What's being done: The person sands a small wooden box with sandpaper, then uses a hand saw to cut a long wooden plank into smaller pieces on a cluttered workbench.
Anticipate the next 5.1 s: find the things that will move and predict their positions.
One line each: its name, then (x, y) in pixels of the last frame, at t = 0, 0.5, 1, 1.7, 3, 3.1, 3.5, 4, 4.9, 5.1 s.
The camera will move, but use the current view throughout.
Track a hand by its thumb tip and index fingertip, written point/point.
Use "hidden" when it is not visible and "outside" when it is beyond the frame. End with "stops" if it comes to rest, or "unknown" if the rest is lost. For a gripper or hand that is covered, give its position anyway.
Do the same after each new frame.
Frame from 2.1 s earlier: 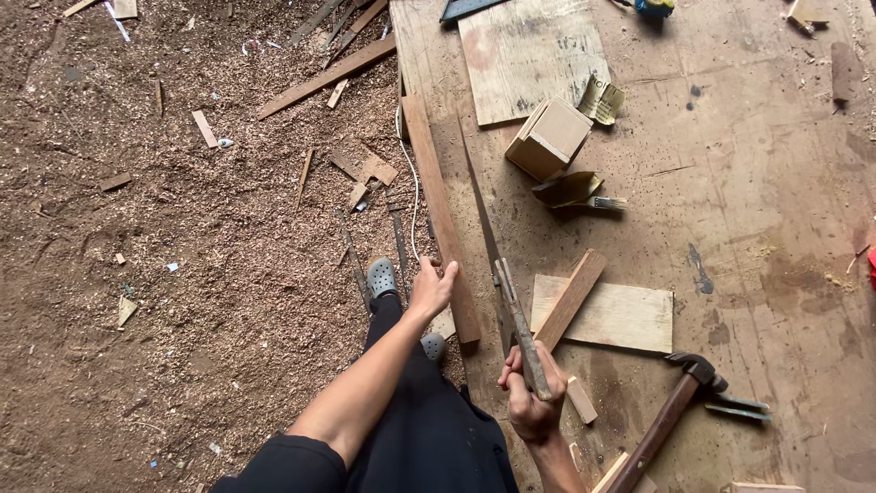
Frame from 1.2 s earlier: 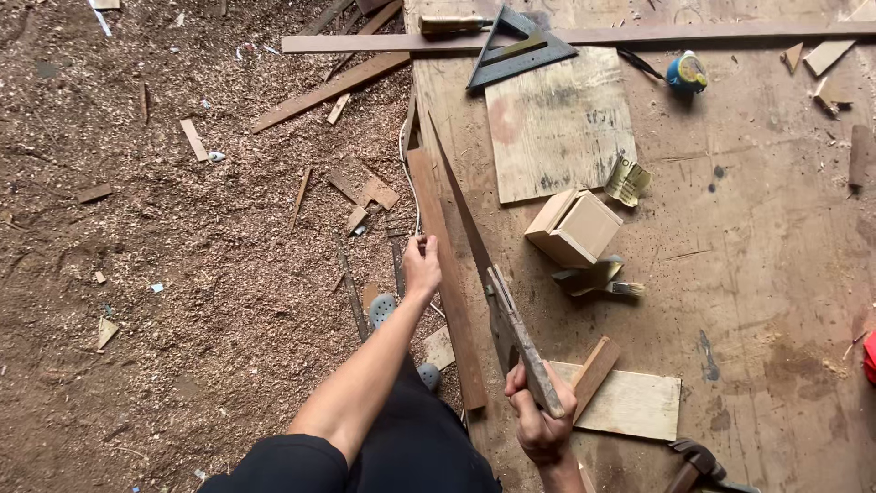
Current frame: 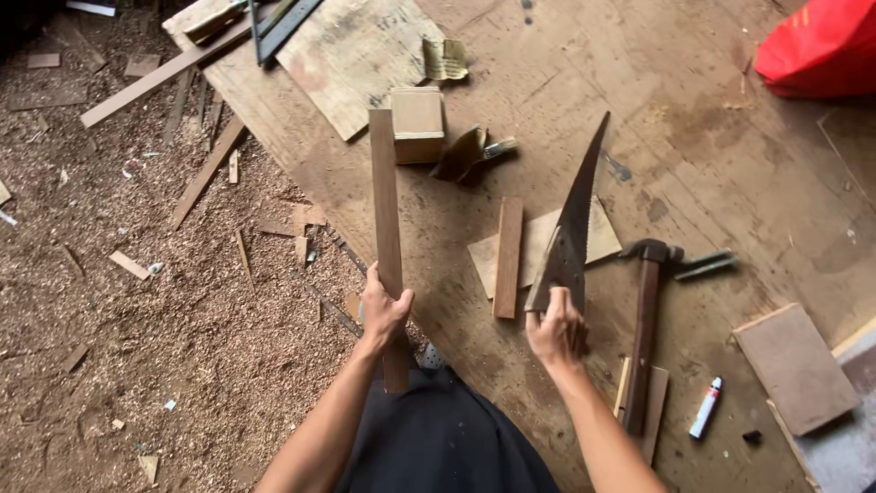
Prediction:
hand saw: (575, 226) (580, 219) (587, 189) stops
long wooden plank: (389, 246) (435, 245) (448, 208) (453, 206) (487, 198) (486, 200) (484, 205) (479, 201) stops
short wooden plank: (508, 257) (508, 257) (508, 257) (474, 230) (464, 250) (452, 250) (451, 255) (432, 269) (464, 254) (479, 264)
left hand: (406, 288)/(383, 259) (403, 314)/(392, 273) (421, 265)/(413, 222) (423, 266)/(412, 221) (417, 292)/(403, 268) (420, 296)/(406, 272) (431, 305)/(413, 286) (430, 315)/(414, 294) (438, 304)/(419, 266) (434, 302)/(420, 263)
right hand: (536, 296)/(547, 293) (506, 321)/(544, 298) (466, 310)/(489, 282) (478, 292)/(501, 263) (485, 293)/(499, 264) (471, 294)/(486, 264) (462, 295)/(480, 269) (462, 301)/(468, 271) (460, 300)/(487, 283) (459, 300)/(493, 284)

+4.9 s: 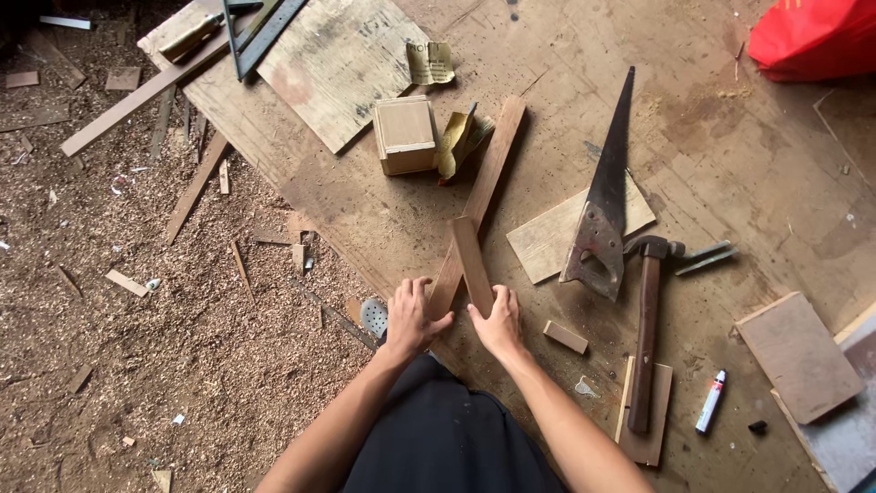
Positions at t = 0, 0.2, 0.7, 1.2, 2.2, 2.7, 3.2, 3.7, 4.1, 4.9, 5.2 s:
hand saw: (608, 199) (608, 199) (608, 199) (608, 199) (608, 199) (608, 199) (608, 199) (608, 199) (608, 199) (642, 199) (572, 157)
long wooden plank: (476, 205) (476, 205) (479, 202) (481, 196) (491, 202) (490, 200) (482, 205) (476, 224) (450, 239) (445, 246) (427, 240)
short wooden plank: (474, 267) (490, 276) (477, 267) (473, 269) (476, 265) (477, 263) (441, 260) (442, 273) (416, 286) (417, 292) (406, 288)
left hand: (450, 315)/(428, 278) (446, 312)/(429, 274) (436, 293)/(433, 278) (440, 296)/(433, 271) (432, 323)/(427, 281) (464, 324)/(432, 266) (403, 312)/(393, 246) (420, 316)/(400, 252) (444, 289)/(422, 234) (443, 295)/(418, 245) (432, 286)/(400, 241)
right hand: (471, 307)/(498, 287) (470, 307)/(503, 288) (467, 299)/(488, 273) (461, 307)/(482, 279) (463, 300)/(486, 272) (460, 305)/(485, 275) (494, 287)/(506, 263) (485, 252)/(460, 216) (453, 283)/(433, 231) (603, 266)/(624, 229) (597, 249)/(610, 229)

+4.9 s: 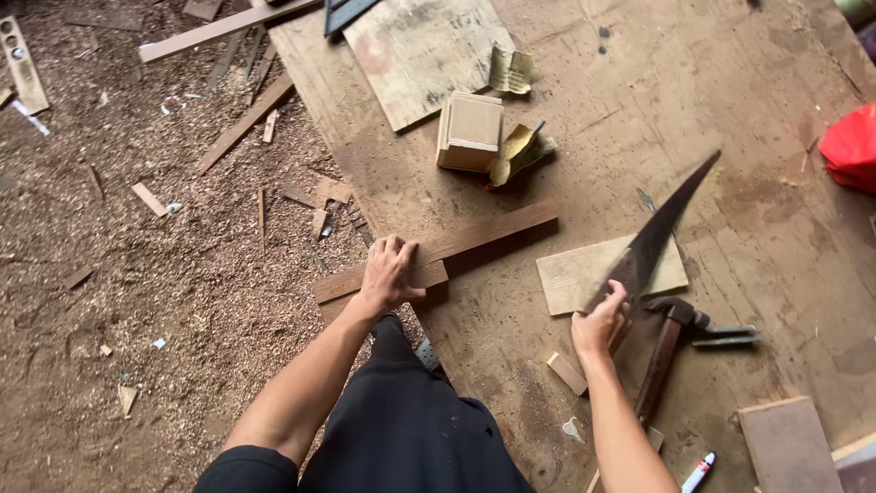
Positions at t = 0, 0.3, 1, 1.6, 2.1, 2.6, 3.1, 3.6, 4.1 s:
hand saw: (641, 257) (598, 193) (374, 257) (378, 248) (478, 259) (457, 263) (473, 258) (469, 255) (572, 256)
long wooden plank: (438, 249) (422, 239) (399, 236) (401, 229) (420, 244) (443, 217) (435, 201) (459, 195) (437, 182)
short wooden plank: (397, 286) (387, 279) (344, 285) (351, 278) (375, 287) (397, 264) (385, 243) (388, 256) (392, 271)
left hand: (422, 297)/(411, 241) (413, 285)/(395, 232) (384, 288)/(365, 233) (392, 279)/(373, 226) (412, 289)/(394, 236) (433, 266)/(415, 213) (429, 253)/(407, 182) (408, 214)/(367, 204) (401, 275)/(374, 253)
right hand: (583, 312)/(612, 283) (585, 294)/(603, 278) (445, 310)/(449, 329) (440, 314)/(449, 328) (502, 362)/(499, 363) (507, 369)/(506, 372) (516, 355)/(506, 356) (520, 345)/(519, 354) (550, 350)/(556, 350)

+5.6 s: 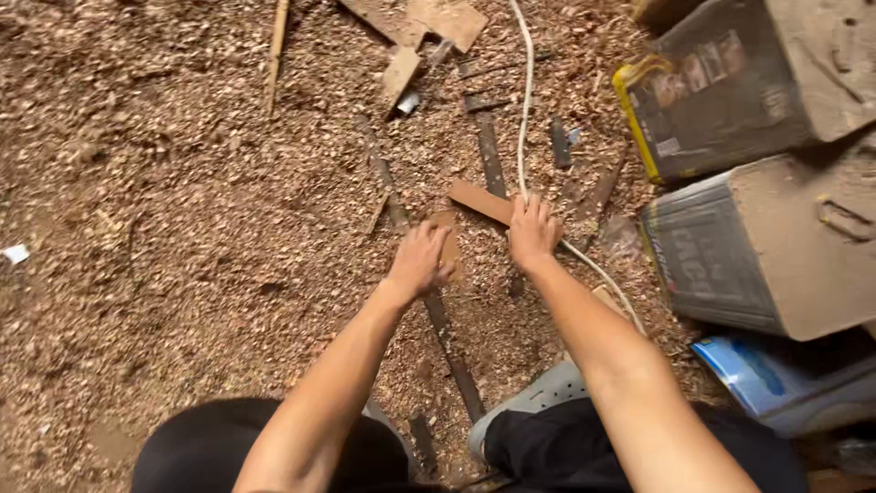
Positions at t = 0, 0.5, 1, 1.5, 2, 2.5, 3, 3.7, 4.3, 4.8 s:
long wooden plank: (676, 207) (676, 207) (676, 207) (676, 207) (704, 221) (722, 225) (728, 229) (634, 241) (627, 228) (667, 224)
short wooden plank: (493, 207) (429, 320) (486, 370) (604, 189) (591, 208) (575, 233) (567, 248) (561, 255) (552, 236) (578, 238)
folded gray and yellow sandpaper: (825, 298) (825, 298) (825, 298) (825, 298) (825, 298) (825, 298) (825, 298) (825, 298) (825, 298) outside
left hand: (450, 267)/(446, 230) (427, 336)/(430, 292) (454, 383)/(452, 347) (534, 228)/(460, 134) (550, 245)/(513, 193) (536, 258)/(498, 200) (465, 262)/(464, 238) (531, 299)/(527, 207) (517, 234)/(507, 236) (548, 267)/(530, 239)
right hand: (521, 226)/(524, 210) (453, 323)/(454, 307) (520, 387)/(514, 354) (645, 246)/(653, 189) (637, 250)/(636, 194) (635, 261)/(623, 205) (647, 266)/(644, 214) (636, 272)/(628, 220) (720, 465)/(747, 457) (785, 487)/(803, 474)

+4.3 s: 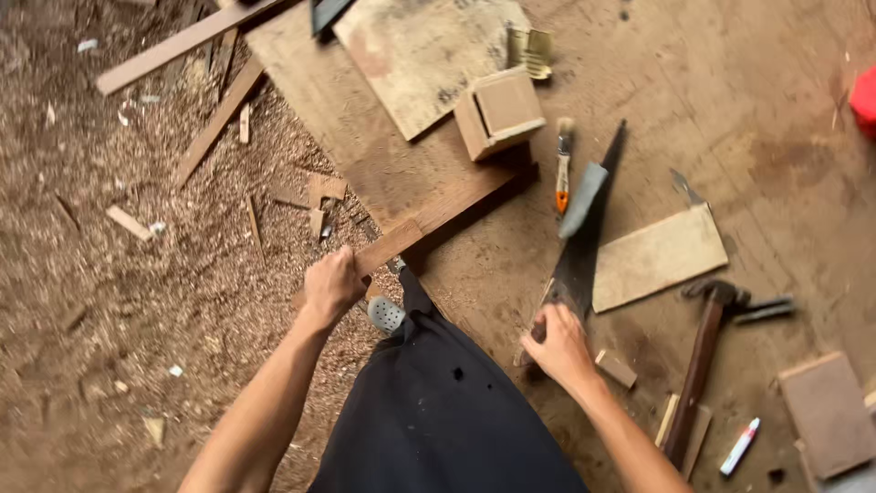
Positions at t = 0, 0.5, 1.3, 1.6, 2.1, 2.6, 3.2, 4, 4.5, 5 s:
hand saw: (578, 260) (556, 250) (479, 196) (435, 256) (426, 298) (428, 299) (391, 256) (397, 261) (382, 243) (389, 254)
long wooden plank: (424, 222) (441, 214) (409, 237) (403, 238) (398, 239) (397, 235) (397, 236) (400, 236) (398, 243) (402, 251)
short wooden plank: (372, 256) (378, 253) (359, 275) (352, 279) (345, 278) (346, 274) (344, 275) (349, 278) (348, 281) (352, 289)
folded gray and yellow sandpaper: (583, 200) (554, 139) (471, 57) (440, 63) stops
left hand: (354, 265)/(349, 269) (371, 278)/(352, 269) (343, 289)/(333, 290) (333, 288)/(330, 293) (324, 286)/(325, 293) (328, 288)/(325, 293) (326, 287)/(325, 296) (331, 285)/(329, 295) (325, 291)/(327, 297) (329, 299)/(327, 300)
right hand: (526, 333)/(539, 320) (532, 331)/(533, 320) (532, 281)/(549, 316) (497, 334)/(501, 355) (481, 363)/(490, 389) (478, 365)/(502, 386) (432, 320)/(455, 339) (441, 324)/(458, 343) (410, 297)/(430, 315) (420, 308)/(440, 321)

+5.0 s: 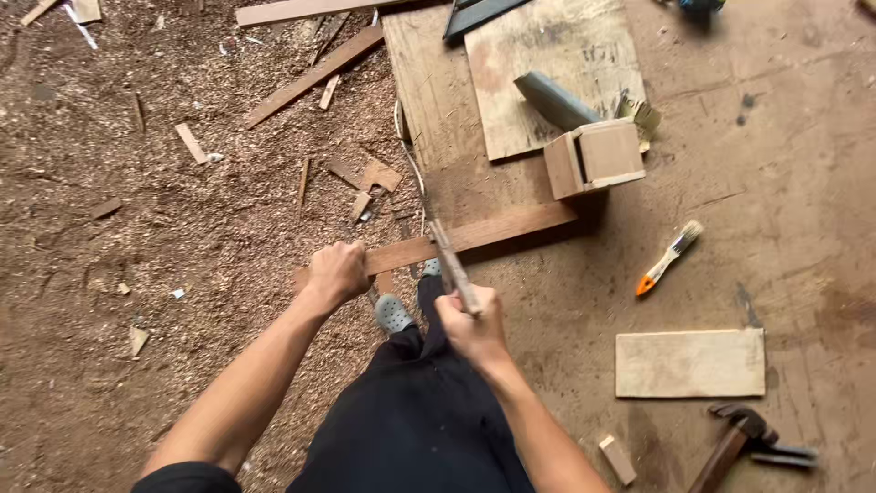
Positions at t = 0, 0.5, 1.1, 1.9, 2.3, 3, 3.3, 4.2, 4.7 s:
hand saw: (438, 240) (435, 225) (591, 335) (605, 267) (605, 267) (605, 267) (605, 267) (648, 310) (533, 284)
long wooden plank: (441, 244) (439, 234) (468, 238) (468, 252) (468, 252) (468, 252) (468, 252) (457, 251) (438, 243)
short wooden plank: (378, 259) (377, 254) (402, 241) (473, 237) (513, 266) stops
left hand: (354, 258)/(351, 258) (370, 267)/(354, 258) (413, 263)/(384, 251) (481, 266)/(453, 242) (331, 384)/(519, 460) (539, 422)/(524, 377) (471, 453)/(507, 379) (424, 281)/(387, 270) (401, 271)/(362, 262)
right hand: (447, 302)/(461, 321) (440, 275)/(451, 296) (561, 364)/(549, 379) (519, 324)/(538, 305) (501, 313)/(524, 293) (506, 301)/(521, 283) (463, 284)/(485, 254) (594, 388)/(595, 388) (579, 402)/(586, 401)

